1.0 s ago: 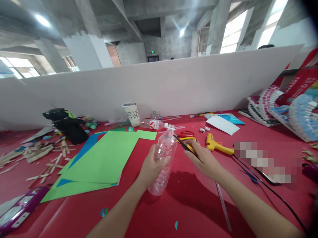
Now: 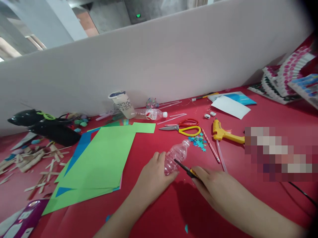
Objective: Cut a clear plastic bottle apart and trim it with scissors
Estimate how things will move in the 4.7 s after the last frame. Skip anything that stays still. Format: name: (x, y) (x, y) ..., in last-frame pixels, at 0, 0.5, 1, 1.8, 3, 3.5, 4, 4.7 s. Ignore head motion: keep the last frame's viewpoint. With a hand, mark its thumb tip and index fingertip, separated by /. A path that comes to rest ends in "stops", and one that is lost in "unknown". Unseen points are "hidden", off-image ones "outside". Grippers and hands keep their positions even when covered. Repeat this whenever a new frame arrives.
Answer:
yellow and black utility knife: (191, 173) (185, 165) (184, 163) (183, 158) hidden hidden (186, 165) (182, 169)
left hand: (175, 169)/(168, 158) (173, 162)/(166, 154) (171, 167)/(166, 153) (167, 166)/(165, 160) (170, 167)/(167, 163) (171, 167)/(166, 161) (170, 165)/(165, 160) (170, 170)/(164, 153)
right hand: (197, 178)/(197, 184) (200, 176)/(189, 172) (197, 170)/(188, 167) (193, 166)/(185, 162) unknown

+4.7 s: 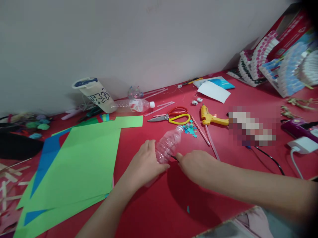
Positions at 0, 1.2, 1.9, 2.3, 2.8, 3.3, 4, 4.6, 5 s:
clear plastic bottle (neck part): (166, 146) (160, 144) (155, 147) (158, 146) (157, 145) (158, 143) (157, 139) (159, 133) (159, 136)
yellow and black utility knife: (178, 159) hidden (175, 149) (173, 157) (172, 156) (167, 153) (167, 151) (169, 151) (178, 128)
left hand: (166, 163)/(157, 147) (154, 159)/(151, 152) (158, 162)/(149, 149) (155, 162)/(151, 153) (157, 161)/(150, 150) (156, 158)/(151, 150) (157, 157)/(147, 145) (145, 150)/(145, 149) (152, 169)/(142, 146)

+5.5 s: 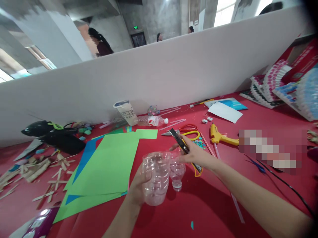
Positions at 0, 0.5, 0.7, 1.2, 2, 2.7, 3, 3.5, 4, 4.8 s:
clear plastic bottle (neck part): (177, 171) (187, 183) (190, 185) (194, 157) (181, 170) (169, 156) (162, 153) (166, 152) (168, 155) (169, 155)
clear plastic bottle bottom half: (156, 178) (159, 178) (159, 183) (152, 202) (150, 160) (152, 169) (183, 173) (188, 164) (186, 169) (187, 170)
yellow and black utility knife: (186, 149) (189, 160) (193, 161) (195, 148) (198, 150) (196, 152) (198, 153) (195, 147) (191, 134) (187, 118)
left hand: (152, 175)/(158, 158) (151, 168)/(160, 162) (150, 172)/(161, 168) (149, 192)/(167, 175) (168, 160)/(191, 170) (159, 158)/(163, 153) (168, 160)/(159, 145) (171, 160)/(164, 144) (173, 162)/(165, 148) (174, 162)/(166, 148)
right hand: (173, 157)/(172, 137) (176, 165)/(173, 157) (180, 166)/(179, 159) (200, 160)/(187, 141) (185, 157)/(182, 138) (184, 146)/(182, 143) (186, 148)/(184, 145) (185, 143)/(184, 143) unknown

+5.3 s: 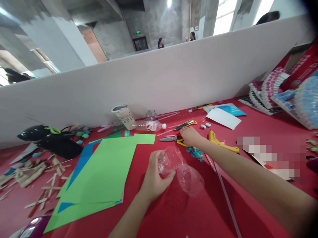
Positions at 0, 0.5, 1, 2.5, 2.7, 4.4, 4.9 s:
clear plastic bottle (neck part): (169, 161) (158, 158) (155, 163) (165, 173) (163, 174) (170, 144) (171, 151)
clear plastic bottle bottom half: (190, 180) (186, 159) (170, 150) (192, 166) (187, 165) hidden (135, 226)
scissors with yellow and red handles: (176, 139) (196, 133) (207, 190) (197, 184) (194, 184) (183, 155) (186, 149)
left hand: (170, 171)/(163, 153) (163, 169)/(154, 151) (165, 167)/(149, 152) (172, 182)/(157, 162) (171, 183)/(155, 163) (178, 151)/(167, 131) (177, 158)/(171, 137)
right hand: (180, 139)/(179, 134) (190, 138)/(192, 137) (204, 196)/(209, 200) (190, 190)/(194, 205) (188, 187)/(194, 202) (172, 147)/(172, 143) (177, 147)/(176, 145)

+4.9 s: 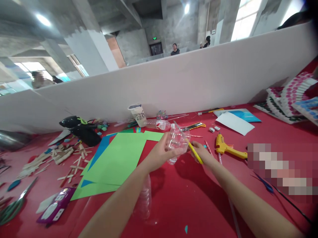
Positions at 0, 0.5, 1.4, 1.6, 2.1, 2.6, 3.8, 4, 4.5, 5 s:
clear plastic bottle (neck part): (176, 144) (173, 155) (178, 139) (180, 136) (168, 132) (158, 126) (156, 130) (154, 131) (150, 134) (150, 134)
scissors with yellow and red handles: (191, 147) (194, 140) (200, 119) (201, 120) (201, 131) (195, 144) stops
left hand: (181, 150)/(178, 133) (179, 163)/(176, 150) (177, 142)/(180, 128) (183, 147)/(179, 128) (163, 132)/(173, 131) (165, 135)/(153, 118) (158, 143)/(154, 121) (156, 143)/(154, 122) (148, 145)/(155, 124) (149, 146)/(156, 125)

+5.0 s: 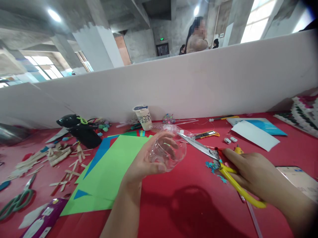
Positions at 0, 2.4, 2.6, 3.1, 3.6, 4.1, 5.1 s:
clear plastic bottle (neck part): (167, 150) (170, 138) (171, 139) (175, 144) (170, 146) (169, 152) (172, 159)
left hand: (167, 170)/(173, 137) (179, 150)/(160, 126) (181, 152)/(164, 127) (184, 161)/(171, 129) (175, 164)/(167, 129) (173, 170)/(171, 135) (171, 181)/(176, 139)

